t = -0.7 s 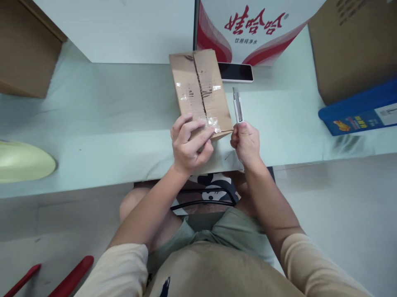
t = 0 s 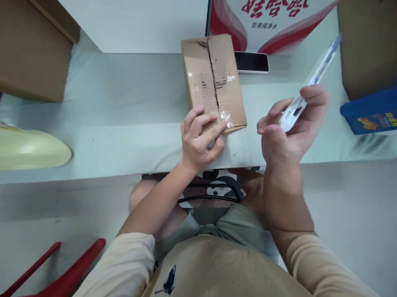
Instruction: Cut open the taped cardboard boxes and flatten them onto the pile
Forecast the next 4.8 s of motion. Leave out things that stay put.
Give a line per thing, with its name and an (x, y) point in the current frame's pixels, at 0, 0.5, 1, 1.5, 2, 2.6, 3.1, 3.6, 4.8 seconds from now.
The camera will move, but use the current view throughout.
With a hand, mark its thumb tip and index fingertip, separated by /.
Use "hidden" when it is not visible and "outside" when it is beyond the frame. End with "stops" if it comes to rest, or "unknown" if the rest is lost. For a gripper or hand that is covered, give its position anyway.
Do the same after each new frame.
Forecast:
small brown cardboard box: (213, 84) (213, 82) (213, 81) (212, 82) (213, 82) (213, 82) (213, 81) (213, 81) (177, 74)
white utility knife: (308, 85) (266, 132) (259, 138) (256, 137) (246, 145) (250, 154) (308, 145) (290, 125) hidden
left hand: (217, 136)/(225, 124) (218, 135)/(224, 124) (218, 132)/(223, 123) (220, 136)/(221, 120) (218, 135)/(217, 129) (218, 136)/(217, 129) (216, 134)/(217, 127) (216, 135)/(217, 128) (152, 105)/(137, 100)
right hand: (265, 128)/(289, 95) (258, 130)/(255, 126) (250, 137)/(243, 136) (244, 134)/(238, 127) (234, 141)/(230, 133) (237, 148)/(233, 139) (298, 136)/(277, 128) (284, 117)/(268, 118) (237, 130)/(244, 116)

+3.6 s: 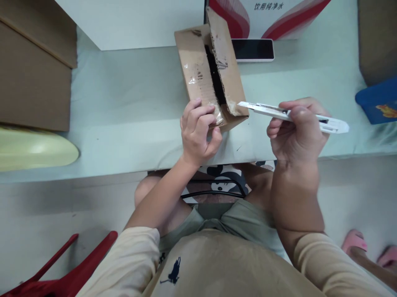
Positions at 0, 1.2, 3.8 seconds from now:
small brown cardboard box: (210, 73) (175, 67) (215, 80)
left hand: (216, 130)/(217, 123) (150, 101)/(136, 97) (192, 114)/(174, 104)
right hand: (288, 108)/(271, 110) (239, 124)/(246, 109) (233, 119)/(241, 108)

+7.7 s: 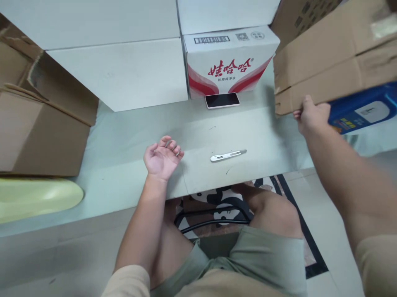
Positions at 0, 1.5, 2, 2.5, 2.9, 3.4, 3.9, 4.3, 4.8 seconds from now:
small brown cardboard box: (338, 58) (206, 104) (206, 104) hidden hidden hidden hidden hidden hidden
brown cardboard box with tabbed flaps: (40, 136) outside (105, 136) (181, 161) (178, 158) (172, 164) (171, 161) (167, 164) (163, 159)
left hand: (157, 141)/(166, 140) (110, 160)/(112, 169) outside (123, 132)/(135, 116) (128, 128)/(143, 130) (132, 134)/(139, 136) unknown
right hand: (304, 100)/(307, 99) (29, 146)/(23, 150) (126, 132)/(128, 139) (210, 184)/(196, 173) (190, 188)/(198, 170) (185, 193)/(189, 164) (185, 194)/(178, 174) (200, 167)/(193, 158) (189, 169)/(185, 153)

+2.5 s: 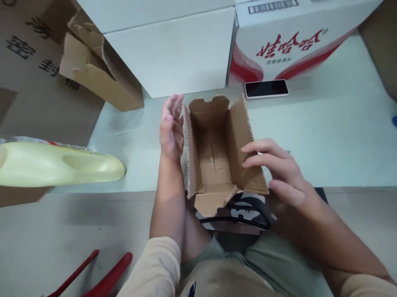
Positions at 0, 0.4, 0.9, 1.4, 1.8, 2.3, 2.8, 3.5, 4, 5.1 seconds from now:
white utility knife: (268, 154) (268, 154) (268, 154) (268, 154) (268, 154) (268, 154) (268, 154) (268, 154) (268, 154) (325, 128)
brown cardboard box with tabbed flaps: (220, 153) (225, 148) (213, 160) (211, 151) (203, 155) (199, 149) (211, 132) (225, 136) (215, 138) (246, 161)
left hand: (168, 115)/(177, 100) (171, 112)/(183, 115) (170, 118)/(178, 121) unknown
right hand: (258, 185)/(239, 169) (228, 184)/(242, 166) (222, 188)/(235, 159) (222, 189)/(217, 167) (239, 162)/(229, 151) (222, 162)/(217, 144) (238, 162)/(234, 128) (236, 156)/(229, 149) (246, 149)/(234, 145) (346, 105)/(319, 122)

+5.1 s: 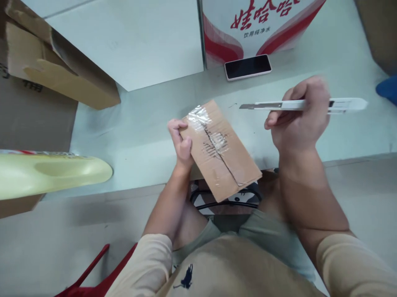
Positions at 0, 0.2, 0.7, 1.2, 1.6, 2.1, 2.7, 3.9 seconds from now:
white utility knife: (303, 106) (285, 123) (237, 134) (232, 137) (239, 143) (257, 153) (237, 130) (241, 143)
right hand: (313, 78)/(291, 101) (290, 105)/(254, 109) (218, 134)/(218, 128) (216, 137)/(214, 131) (221, 142)/(218, 139) (232, 146)/(234, 154) (217, 130)/(214, 124) (223, 141)/(217, 140)

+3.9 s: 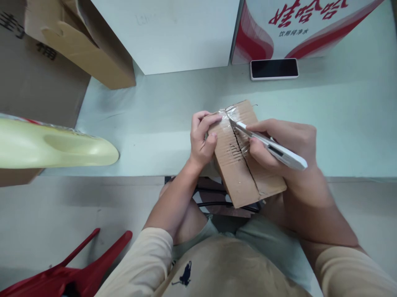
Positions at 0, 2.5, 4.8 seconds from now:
white utility knife: (269, 144) hidden (283, 136)
brown cardboard box with tabbed flaps: (245, 153) (224, 111) (219, 95)
left hand: (217, 136)/(222, 120) (199, 138)/(208, 121) (161, 105)/(181, 113)
right hand: (252, 139)/(244, 137) (247, 130)/(271, 91) (311, 101)/(284, 112)

